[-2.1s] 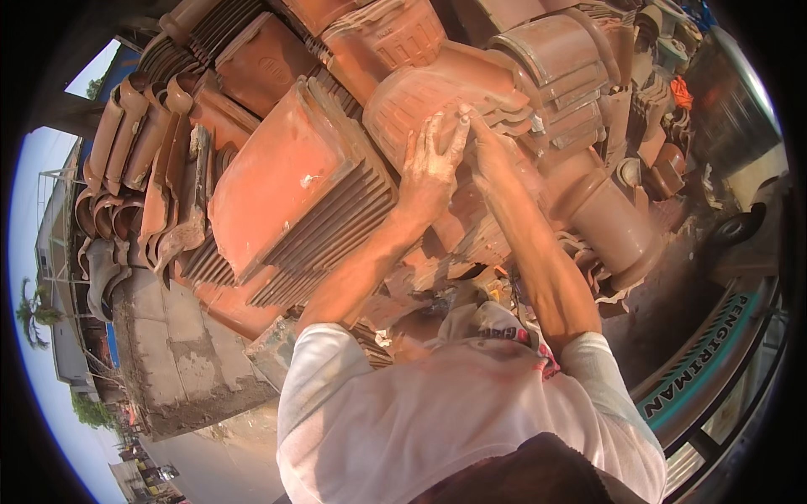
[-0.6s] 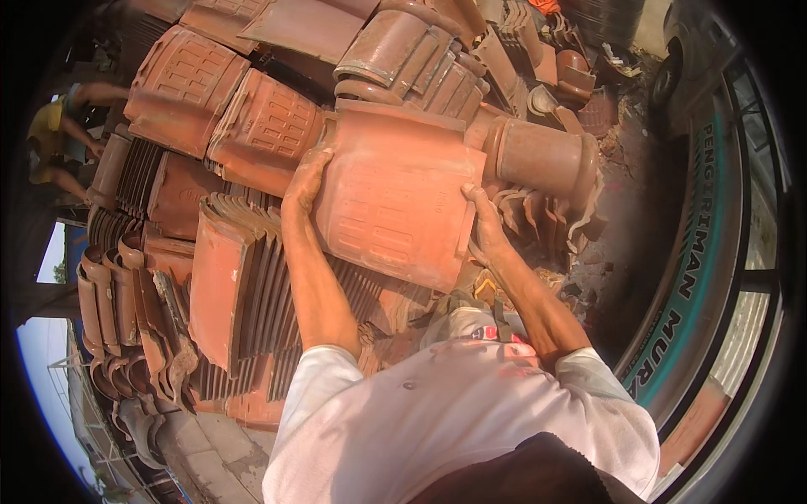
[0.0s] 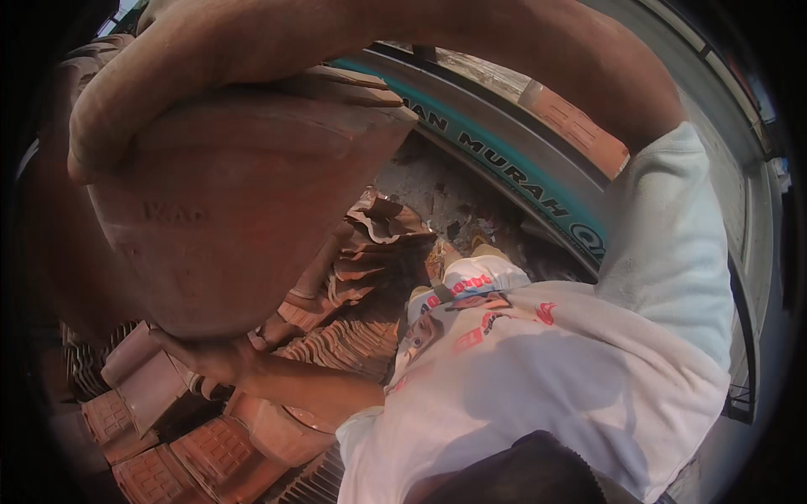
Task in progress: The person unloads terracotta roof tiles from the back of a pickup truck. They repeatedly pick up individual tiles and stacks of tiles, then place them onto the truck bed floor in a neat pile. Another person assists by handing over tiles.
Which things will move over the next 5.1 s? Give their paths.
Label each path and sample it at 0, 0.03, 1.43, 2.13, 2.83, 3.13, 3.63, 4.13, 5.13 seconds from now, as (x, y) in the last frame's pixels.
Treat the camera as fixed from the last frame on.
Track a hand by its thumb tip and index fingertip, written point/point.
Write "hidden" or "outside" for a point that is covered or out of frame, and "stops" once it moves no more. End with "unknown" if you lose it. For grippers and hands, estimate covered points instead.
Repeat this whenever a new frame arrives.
bunch of terracotta roof tiles: (240, 202) (247, 124) (569, 112) (527, 82) stops
bunch of terracotta roof tiles: (288, 426) (288, 426) (288, 426) (288, 426) (288, 426) (288, 426) (288, 426) (230, 426) (239, 451)
left hand: (137, 358)/(133, 316) (126, 311)/(127, 265) (546, 53)/(526, 68) outside (312, 396)/(287, 413) (314, 398)/(288, 412) (313, 401)/(282, 419) (322, 401)/(285, 423) (343, 448)/(350, 432)
right hand: (155, 157)/(200, 141) (193, 68)/(240, 75) (636, 113)/(619, 132) (585, 50)/(598, 64) (298, 275)/(275, 271) (336, 355)/(320, 346) (319, 351)/(315, 340) (295, 375)/(302, 380) (272, 386)/(283, 360)

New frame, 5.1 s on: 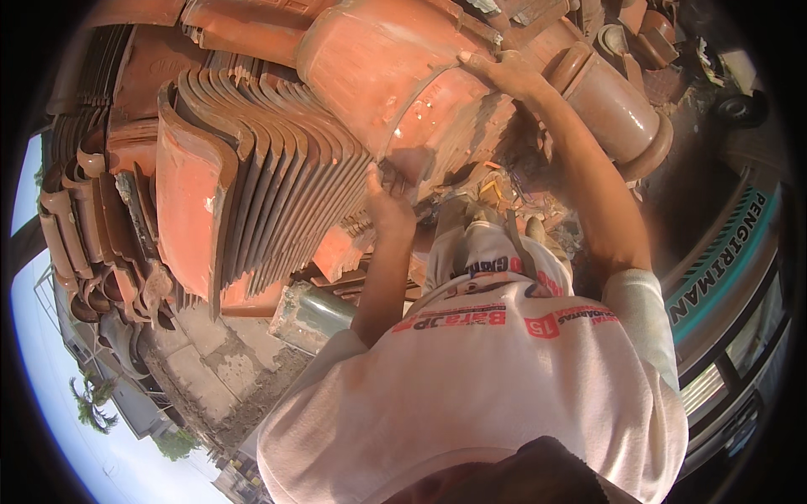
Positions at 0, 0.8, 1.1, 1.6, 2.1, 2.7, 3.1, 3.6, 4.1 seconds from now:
bunch of terracotta roof tiles: (391, 78) (399, 69) (414, 65) (458, 89) (458, 92) (436, 110) (482, 110) (746, 277) outside
left hand: (370, 161)/(388, 156) (351, 132)/(389, 128) (377, 146)/(420, 132) (439, 179)/(468, 180) (345, 39)/(326, 59) (376, 46)/(367, 51) (400, 41)/(406, 47) (662, 114)/(687, 107) unknown
right hand: (463, 59)/(490, 67) (472, 52)/(497, 79) (504, 37)/(519, 57) (529, 119)/(508, 113) (529, 139)/(519, 122) (553, 136)/(526, 115) (549, 141)/(528, 129) (709, 472)/(745, 407) unknown

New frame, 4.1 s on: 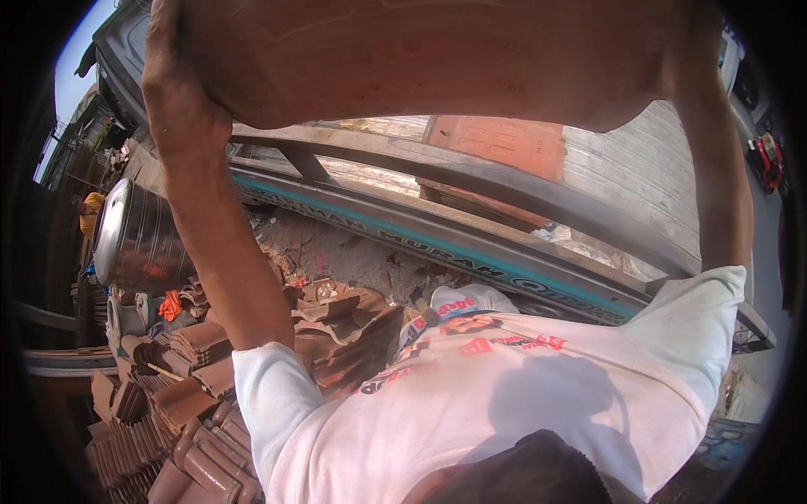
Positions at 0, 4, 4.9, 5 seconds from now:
bunch of terracotta roof tiles: (435, 60) hidden (507, 184) (507, 184)
left hand: (158, 16)/outside (517, 156)/(476, 144) (557, 206)/(527, 211) (560, 203)/(525, 218)

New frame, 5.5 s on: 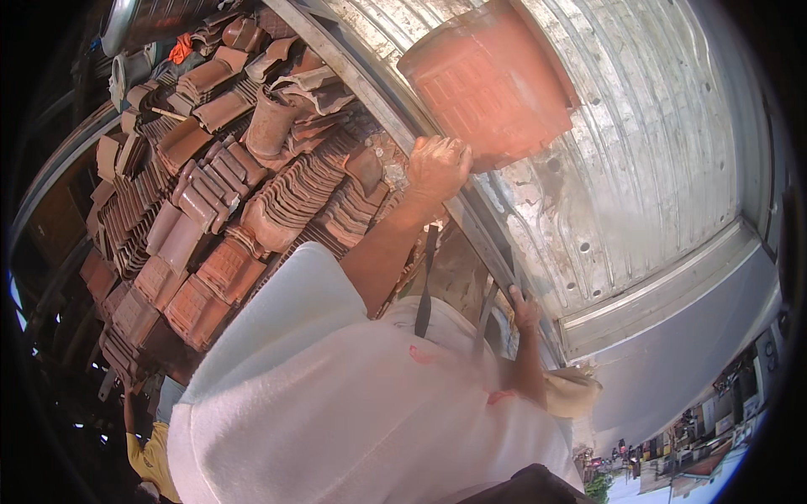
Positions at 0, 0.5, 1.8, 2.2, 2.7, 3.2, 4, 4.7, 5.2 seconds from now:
bunch of terracotta roof tiles: (489, 86) (489, 86) (489, 86) (489, 86) (489, 86) (504, 85) (512, 68) (509, 81) (522, 49)
left hand: (469, 151)/(462, 152) (472, 147)/(462, 146) (460, 157)/(422, 143) (465, 177)/(429, 157) (519, 167)/(497, 169) (517, 173)/(509, 140) (521, 157)/(521, 129) (519, 116)/(512, 117) outside/(520, 34)
right hand: (510, 288)/(526, 289) (503, 274)/(516, 274) (681, 234)/(680, 239) (636, 138)/(630, 133) (582, 70)/(577, 52) (444, 48)/(450, 22) (443, 33)/(453, 14) (440, 29)/(458, 17) outside

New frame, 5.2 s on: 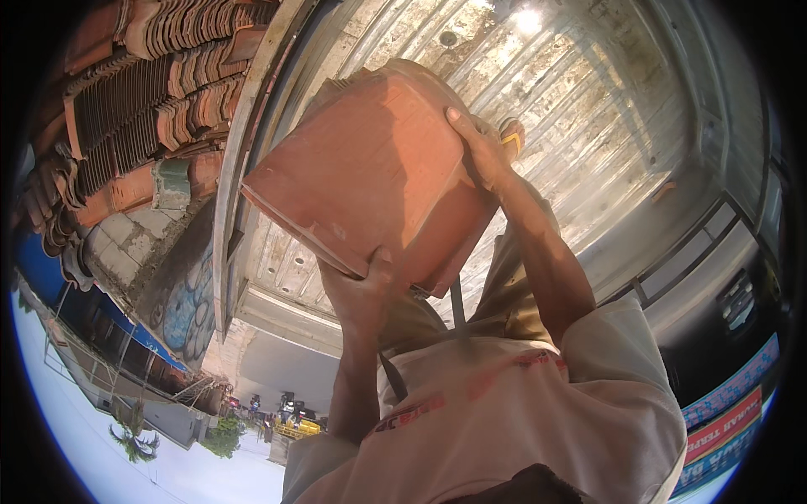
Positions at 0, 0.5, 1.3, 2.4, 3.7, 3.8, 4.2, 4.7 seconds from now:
bunch of terracotta roof tiles: (372, 183) (528, 71) (534, 88) (569, 109) (689, 109) stops
left hand: (387, 244)/(346, 218) (551, 114)/(528, 67) (491, 104)/(477, 74) (563, 115)/(568, 121) (703, 106)/(690, 99) (702, 106)/(691, 98) (708, 106)/(696, 95) (700, 112)/(679, 104)
right hand: (455, 111)/(444, 118) (565, 102)/(532, 99) (549, 71)/(543, 84) (596, 117)/(588, 127) (701, 125)/(691, 129) (706, 125)/(694, 121) (710, 139)/(695, 138) (715, 150)/(701, 147)

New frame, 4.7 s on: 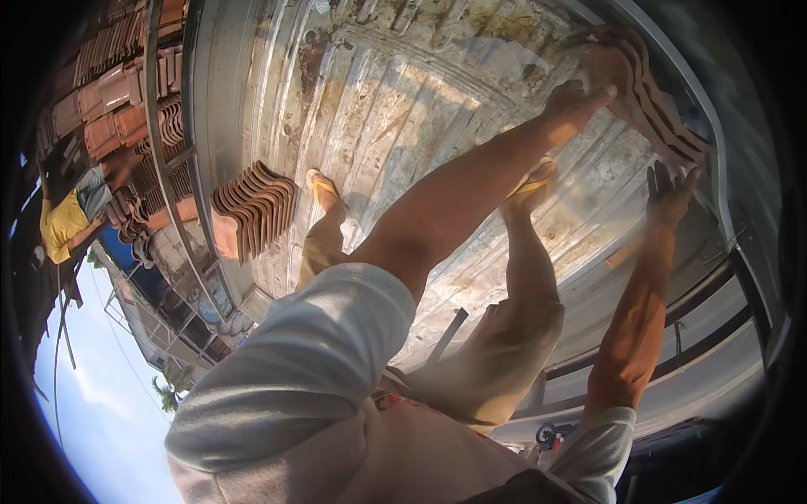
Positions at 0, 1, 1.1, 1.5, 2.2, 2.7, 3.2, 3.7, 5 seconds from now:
bunch of terracotta roof tiles: (235, 231) (231, 231) (226, 234) (230, 222) (231, 208) (346, 195) (590, 199) (631, 147) (477, 129)
left hand: (610, 93)/(584, 96) (222, 245)/(234, 235) (218, 246)/(230, 236) (229, 236)/(243, 233) (221, 235)/(232, 224) (323, 240)/(315, 191) (558, 187)/(595, 190) (587, 160)/(623, 130) (249, 255)/(253, 260)
right hand: (695, 170)/(679, 172) (232, 220)/(250, 201) (229, 216)/(247, 199) (230, 197)/(255, 188) (238, 181)/(254, 181) (454, 224)/(445, 196) (591, 163)/(588, 147) (586, 114)/(599, 104) (359, 182)/(368, 179)

